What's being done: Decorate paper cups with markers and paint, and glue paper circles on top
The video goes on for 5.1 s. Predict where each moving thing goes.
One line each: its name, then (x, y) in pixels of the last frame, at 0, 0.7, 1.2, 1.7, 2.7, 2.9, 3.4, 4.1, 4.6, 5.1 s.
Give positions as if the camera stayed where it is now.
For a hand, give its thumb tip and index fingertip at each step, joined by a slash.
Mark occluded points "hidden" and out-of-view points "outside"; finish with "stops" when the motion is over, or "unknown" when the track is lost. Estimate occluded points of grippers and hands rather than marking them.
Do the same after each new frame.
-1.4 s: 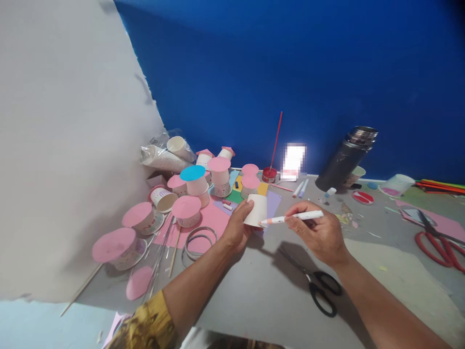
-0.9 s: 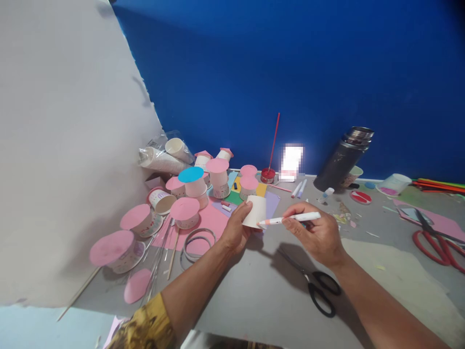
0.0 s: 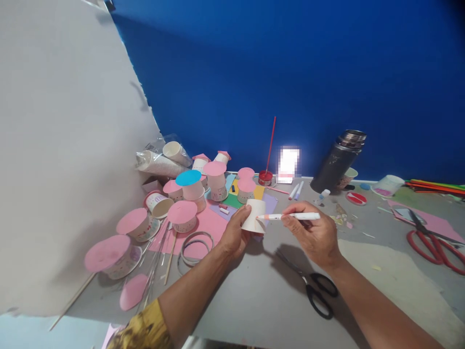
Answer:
white marker with peach tip: (289, 217) (290, 215) (293, 214) (291, 215) (295, 215) (295, 215) (295, 220) (295, 216) stops
right hand: (282, 214)/(284, 217) (284, 213)/(285, 217) (287, 211)/(288, 216) (285, 212)/(285, 217) (289, 210)/(290, 217) stops

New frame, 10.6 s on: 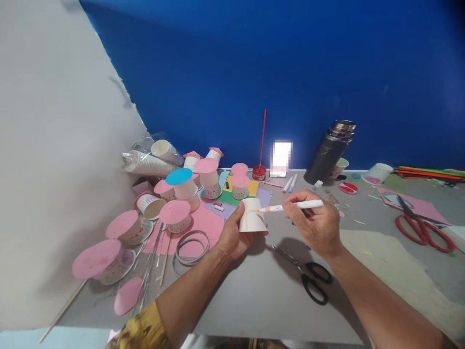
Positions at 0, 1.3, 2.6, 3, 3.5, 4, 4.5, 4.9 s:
white marker with peach tip: (291, 207) (292, 208) (298, 206) (292, 200) (286, 209) (281, 219) (285, 210) (286, 212)
left hand: (242, 202)/(259, 205) (243, 203)/(262, 206) (241, 202)/(260, 206) (231, 198)/(253, 205) (239, 200)/(254, 206) stops
right hand: (285, 202)/(286, 209) (285, 204)/(286, 211) (290, 201)/(292, 208) (286, 196)/(285, 200) (279, 208)/(279, 212) (274, 215)/(274, 222) (280, 208)/(281, 215) (280, 209)/(281, 217)

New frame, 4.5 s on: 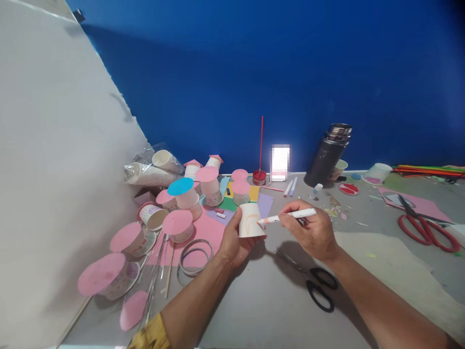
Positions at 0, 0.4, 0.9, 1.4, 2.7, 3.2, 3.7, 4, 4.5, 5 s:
white paper cup with peach drawing: (251, 220) (251, 220) (250, 223) (250, 224) (253, 225) (253, 225) (261, 224) (263, 231) stops
white marker with peach tip: (287, 217) (288, 220) (291, 219) (290, 218) (285, 228) (290, 220) (295, 214) (296, 212) (298, 210) (298, 208)
left hand: (240, 207)/(256, 211) (239, 208)/(257, 210) (239, 208)/(257, 214) (240, 207)/(260, 215) (244, 209)/(256, 214) (243, 209)/(258, 214) (256, 215)/(257, 212) (253, 218)/(244, 205) (196, 197)/(146, 179) (184, 199)/(159, 171)
right hand: (282, 215)/(283, 222) (282, 216)/(283, 224) (282, 216)/(285, 223) (284, 215)/(286, 221) (277, 223)/(279, 231) (282, 216)/(284, 223) (289, 210)/(290, 217) (290, 208)/(292, 215) stops

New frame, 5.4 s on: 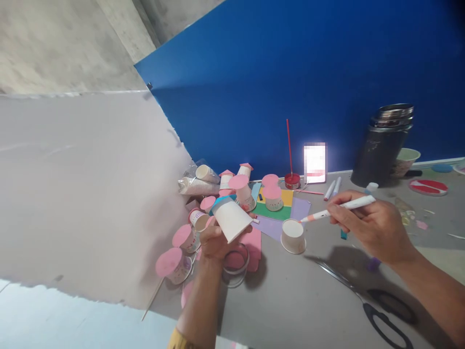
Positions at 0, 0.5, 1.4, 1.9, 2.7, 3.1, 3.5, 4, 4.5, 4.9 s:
white paper cup with peach drawing: (294, 237) (294, 237) (294, 237) (294, 237) (283, 228) (279, 228) (281, 231) stops
white marker with peach tip: (338, 209) (336, 210) (334, 206) (332, 206) (327, 216) (322, 227) (320, 224) (321, 227) (318, 235) (320, 225)
paper cup with blue paper top: (231, 218) (240, 220) (260, 217) (256, 213) stops
left hand: (223, 228)/(230, 200) (229, 214)/(246, 212) (261, 219)/(258, 208) (261, 225)/(246, 204) (278, 222)/(289, 222) (277, 221)/(287, 220) (280, 223)/(288, 222) stops
right hand: (325, 204)/(328, 210) (324, 205)/(328, 212) (323, 202)/(324, 205) (322, 204)/(323, 208) (317, 213)/(320, 219) (311, 221)/(314, 229) (311, 222)/(312, 227) (311, 223)/(314, 230) (308, 228)/(310, 237) (310, 224)/(313, 232)

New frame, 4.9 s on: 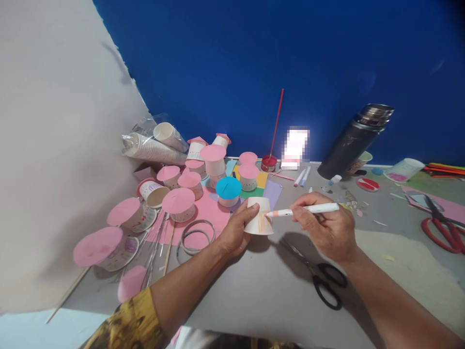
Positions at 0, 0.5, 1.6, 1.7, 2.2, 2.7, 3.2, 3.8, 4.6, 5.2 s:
white marker with peach tip: (302, 210) (303, 211) (300, 213) (299, 219) (308, 205) (310, 197) (305, 205) (300, 207) (301, 207) (305, 204)
left hand: (260, 203)/(262, 202) (255, 201)/(261, 204) (251, 202)/(260, 204) (251, 202)/(258, 204) (251, 200)/(265, 205) (250, 198)/(265, 204) (248, 198)/(270, 208) (253, 199)/(270, 207) (251, 200)/(269, 207) (248, 199)/(269, 209)
right hand: (292, 209)/(291, 217) (293, 209)/(292, 217) (291, 213)/(290, 220) (290, 212)/(290, 220) (300, 201)/(298, 207) (304, 193)/(302, 198) (297, 202)/(295, 206) (293, 203)/(291, 209) (295, 204)/(293, 209) (298, 199)/(297, 206)

